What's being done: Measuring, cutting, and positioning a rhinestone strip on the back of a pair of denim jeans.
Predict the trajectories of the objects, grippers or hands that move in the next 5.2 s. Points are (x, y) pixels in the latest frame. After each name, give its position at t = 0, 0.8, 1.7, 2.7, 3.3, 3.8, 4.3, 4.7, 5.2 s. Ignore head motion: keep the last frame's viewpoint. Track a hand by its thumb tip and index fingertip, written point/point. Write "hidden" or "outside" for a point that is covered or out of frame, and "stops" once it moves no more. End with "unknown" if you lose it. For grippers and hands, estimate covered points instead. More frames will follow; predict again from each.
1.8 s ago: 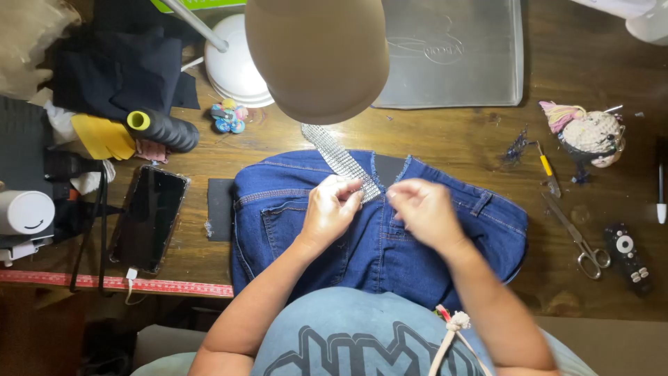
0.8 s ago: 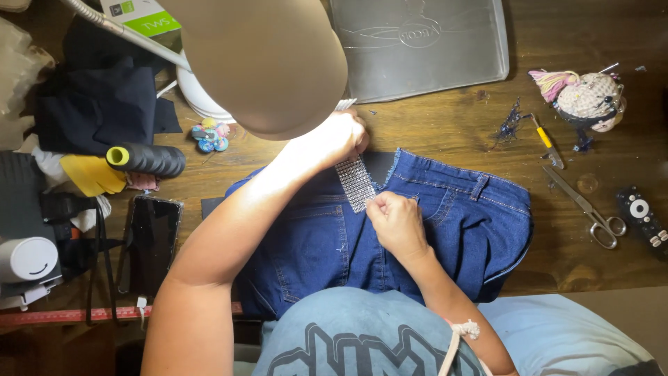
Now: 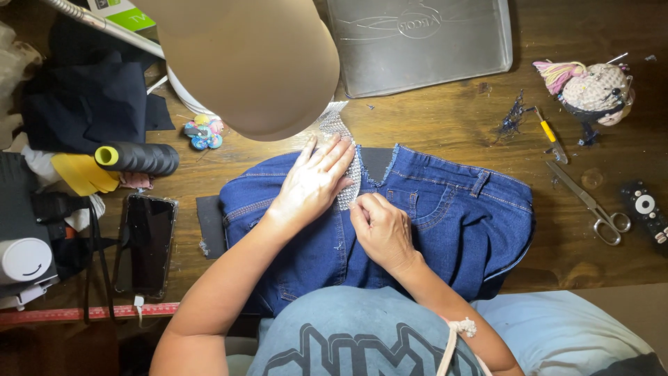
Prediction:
left hand: (354, 182)/(354, 148) (354, 190)/(355, 156) (355, 196)/(347, 173) (356, 190)/(348, 161) (358, 200)/(347, 163) (360, 192)/(351, 160) (352, 183)/(351, 162) (354, 216)/(336, 184) (360, 202)/(364, 179)
right hand: (352, 204)/(360, 212) (362, 197)/(365, 203) (365, 198)/(367, 194) (360, 206)/(365, 209) (377, 191)/(380, 193) (377, 192)/(379, 195) (377, 193)/(378, 195) (372, 202)/(372, 205) (370, 204)/(369, 209)

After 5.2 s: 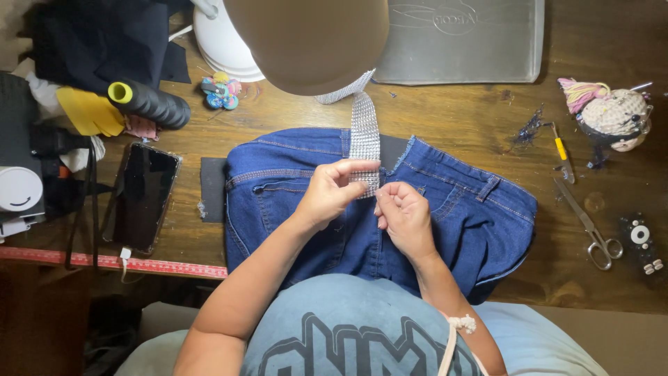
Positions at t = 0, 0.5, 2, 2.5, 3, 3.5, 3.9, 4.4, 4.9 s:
wide silver rhinestone strip: (364, 138) (334, 127) (363, 143) (366, 142) (365, 145) (376, 147) (364, 155) stops
metal scissors: (590, 227) (590, 227) (590, 227) (590, 227) (590, 227) (580, 216) (599, 239) (417, 215) (396, 196)
left hand: (370, 187)/(378, 163) (358, 154)/(340, 131) (360, 132)/(357, 130) (364, 138)/(357, 130) (368, 140)/(360, 143) (378, 133)/(370, 145) (371, 140)/(365, 152) (370, 140)/(361, 152) (367, 144)/(371, 145)
right hand: (379, 191)/(376, 196) (366, 169)/(369, 158) (364, 177)/(367, 158) (362, 178)/(368, 160) (495, 192)/(504, 180) (582, 242)/(594, 233) (581, 255)/(585, 249) (414, 259)/(409, 221) (392, 215)/(387, 213)

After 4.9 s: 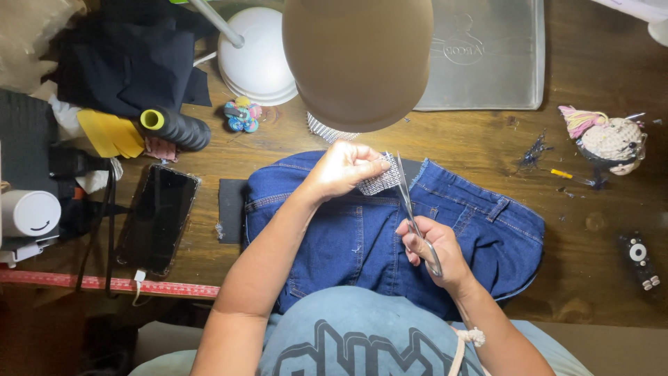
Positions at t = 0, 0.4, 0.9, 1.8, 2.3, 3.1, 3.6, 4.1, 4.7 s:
wide silver rhinestone strip: (380, 179) (379, 180) (377, 181) (370, 189) (310, 125) (328, 154) stops
metal scissors: (411, 217) (408, 213) (406, 214) (396, 210) (437, 219) (465, 217) stops
left hand: (383, 167)/(387, 167) (382, 171)/(385, 172) (382, 172)/(385, 173) (375, 179)/(374, 182) (364, 177)/(356, 161) (381, 181)/(380, 184) (386, 168)/(380, 168) (385, 176)/(387, 159) (383, 174)/(387, 166)
right hand: (407, 235)/(400, 233) (398, 231)/(398, 232) (395, 238)/(400, 238) (384, 228)/(389, 235) (417, 248)/(427, 225) (451, 246)/(466, 229) stops

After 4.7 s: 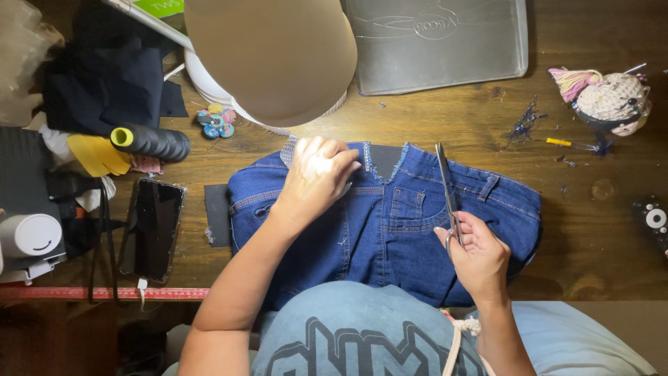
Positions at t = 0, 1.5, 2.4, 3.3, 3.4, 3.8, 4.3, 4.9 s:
wide silver rhinestone strip: (287, 151) (303, 158) (314, 152) stops
metal scissors: (449, 198) (379, 225) (384, 228) stops
left hand: (355, 165)/(358, 156) (342, 193)/(335, 203) (350, 196)/(344, 206) stops
right hand: (441, 229)/(456, 215) (379, 254)/(373, 244) (381, 256)/(378, 256) (385, 253)/(378, 256) (385, 252)/(378, 255) (379, 255)/(379, 263) (382, 255)/(380, 265) (378, 259)/(380, 268)

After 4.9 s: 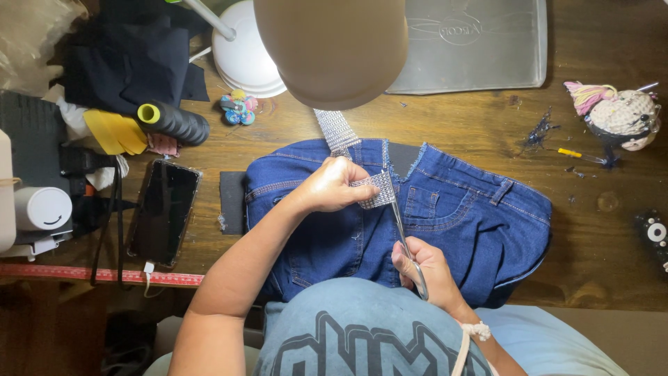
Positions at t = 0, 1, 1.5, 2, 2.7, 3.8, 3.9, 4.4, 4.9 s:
metal scissors: (400, 223) (398, 224) (397, 221) (397, 221) (396, 225) (394, 223) (394, 220) (414, 227) (455, 242)
left hand: (370, 189)/(364, 197) (380, 194)/(370, 199) (381, 194)/(371, 200) (379, 194)/(368, 201) (376, 187)/(373, 195) (377, 197)/(374, 204) (377, 197)/(374, 203) (365, 199)/(343, 205) (384, 186)/(367, 178)
right hand: (391, 254)/(391, 264) (399, 247)/(390, 254) (398, 244)/(386, 249) (390, 246)/(391, 258) (387, 255)/(393, 263) (386, 241)/(387, 258) (386, 239)/(388, 257) (399, 262)/(408, 258) (463, 278)/(478, 261)

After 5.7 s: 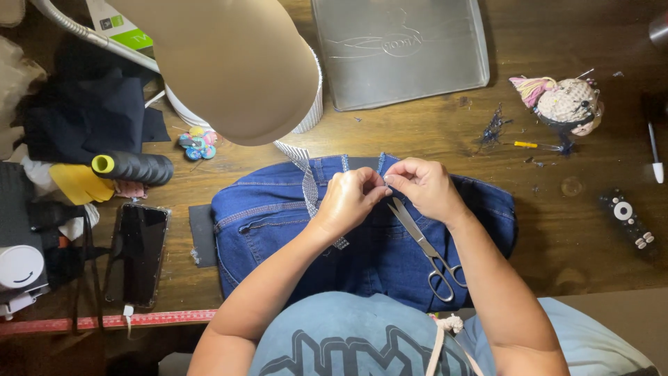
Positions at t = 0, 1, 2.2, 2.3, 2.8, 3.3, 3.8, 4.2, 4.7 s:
wide silver rhinestone strip: (308, 180) (308, 180) (308, 180) (308, 180) (302, 190) (278, 182) (279, 175) stops
metal scissors: (427, 249) (427, 249) (427, 249) (427, 249) (423, 247) (425, 249) (367, 246) (356, 234) (354, 235)
narrow rhinestone piece: (384, 182) (383, 164) stops
left hand: (386, 192)/(381, 189) (382, 197)/(381, 174) (356, 227)/(345, 225) (323, 233)/(331, 228) (281, 264)/(313, 241) (320, 221)/(315, 226) (319, 204)/(319, 214) (321, 203)/(323, 206) (321, 204)/(325, 207)
right hand: (385, 179)/(383, 174) (398, 149)/(396, 144) (399, 168)/(386, 166) (405, 168)/(392, 164) (422, 267)/(430, 244) (441, 290)/(439, 258) (382, 280)/(369, 266) (359, 263)/(357, 255) (359, 261)/(357, 261)

